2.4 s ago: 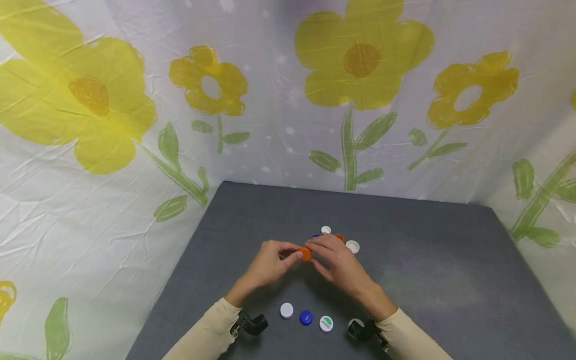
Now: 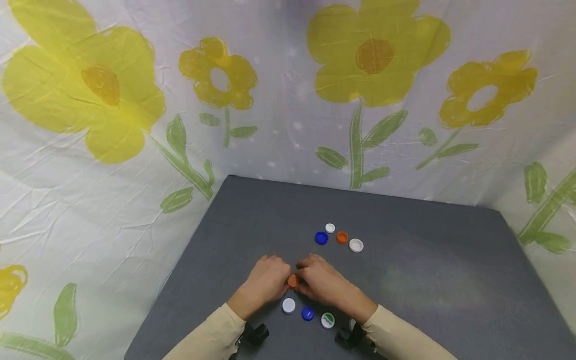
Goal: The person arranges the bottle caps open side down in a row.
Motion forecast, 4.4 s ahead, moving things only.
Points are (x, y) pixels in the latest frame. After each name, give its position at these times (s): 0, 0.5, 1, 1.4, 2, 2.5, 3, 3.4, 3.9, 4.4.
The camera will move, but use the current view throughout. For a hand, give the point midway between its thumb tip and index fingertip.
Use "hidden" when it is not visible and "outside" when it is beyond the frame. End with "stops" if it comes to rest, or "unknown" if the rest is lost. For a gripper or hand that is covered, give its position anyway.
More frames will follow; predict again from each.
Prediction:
left hand: (280, 281) (285, 259) (303, 241) (307, 240) (310, 240) (314, 236) (315, 235) (315, 241) (313, 244) (314, 247)
right hand: (292, 283) (311, 255) (322, 239) (325, 240) (324, 241) (324, 236) (324, 238) (322, 243) (323, 247) (321, 249)

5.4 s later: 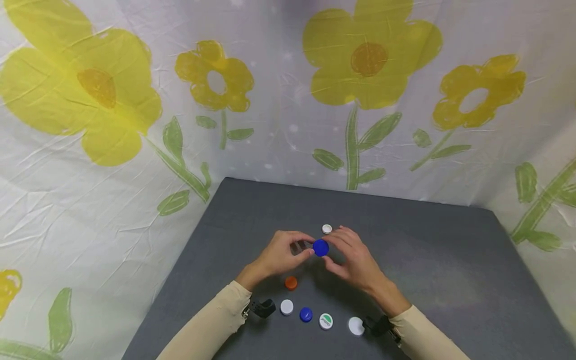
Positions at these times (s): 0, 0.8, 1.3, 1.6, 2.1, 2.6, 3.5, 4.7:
large blue bottle cap: (320, 247) (313, 268) (309, 280) (308, 284) stops
left hand: (309, 248) (305, 269) (300, 282) (298, 284) (302, 276) (313, 242) (315, 230) (318, 230)
right hand: (318, 248) (310, 269) (307, 280) (306, 283) (313, 272) (329, 242) (327, 232) (324, 231)

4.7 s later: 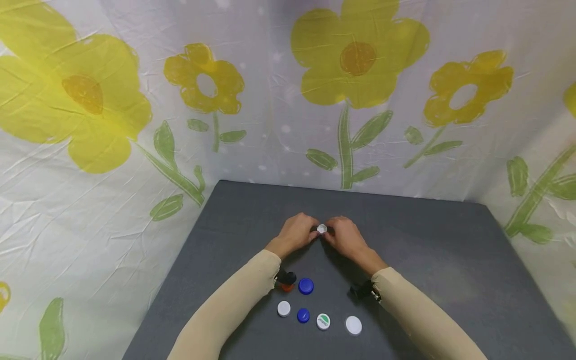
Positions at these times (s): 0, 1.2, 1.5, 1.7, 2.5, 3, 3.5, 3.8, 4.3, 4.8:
small white printed bottle cap: (322, 229) (322, 257) (323, 258) (320, 261) (323, 260) (328, 265) (328, 279) (325, 286) stops
left hand: (314, 230) (313, 258) (313, 259) (314, 260) (315, 260) (320, 267) (318, 280) (315, 285) (314, 288) (315, 268)
right hand: (320, 231) (319, 257) (317, 260) (317, 260) (319, 260) (324, 267) (323, 279) (321, 285) (321, 288) (330, 267)

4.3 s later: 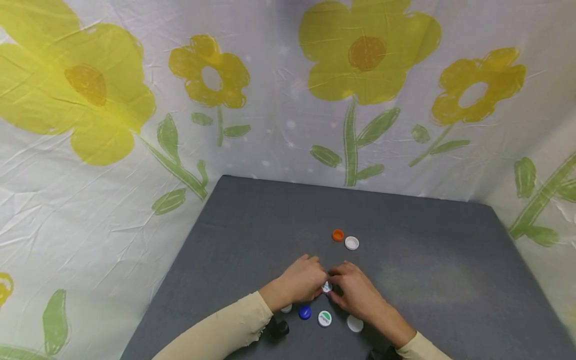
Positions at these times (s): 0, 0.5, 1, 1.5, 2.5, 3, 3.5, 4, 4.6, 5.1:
orange bottle cap: (337, 235) (337, 235) (337, 235) (337, 235) (337, 235) (334, 241) (332, 257) (332, 262) (331, 260) (341, 257)
left hand: (316, 285) (317, 265) (323, 240) (326, 235) (326, 236) (325, 241) (323, 256) (324, 261) (323, 258) (333, 257)
right hand: (323, 286) (333, 265) (339, 240) (337, 235) (335, 237) (331, 241) (327, 257) (326, 263) (329, 258) (339, 258)

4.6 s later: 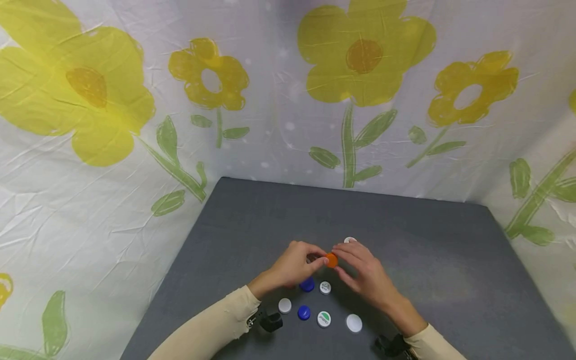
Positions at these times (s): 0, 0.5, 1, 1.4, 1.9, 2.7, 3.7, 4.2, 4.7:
orange bottle cap: (330, 260) (340, 257) (347, 273) (348, 288) stops
left hand: (322, 258) (332, 257) (337, 275) (337, 287) (338, 290) (335, 270) (336, 242) (339, 245) (340, 244)
right hand: (328, 259) (338, 258) (343, 274) (345, 287) (346, 288) (352, 266) (350, 240) stops

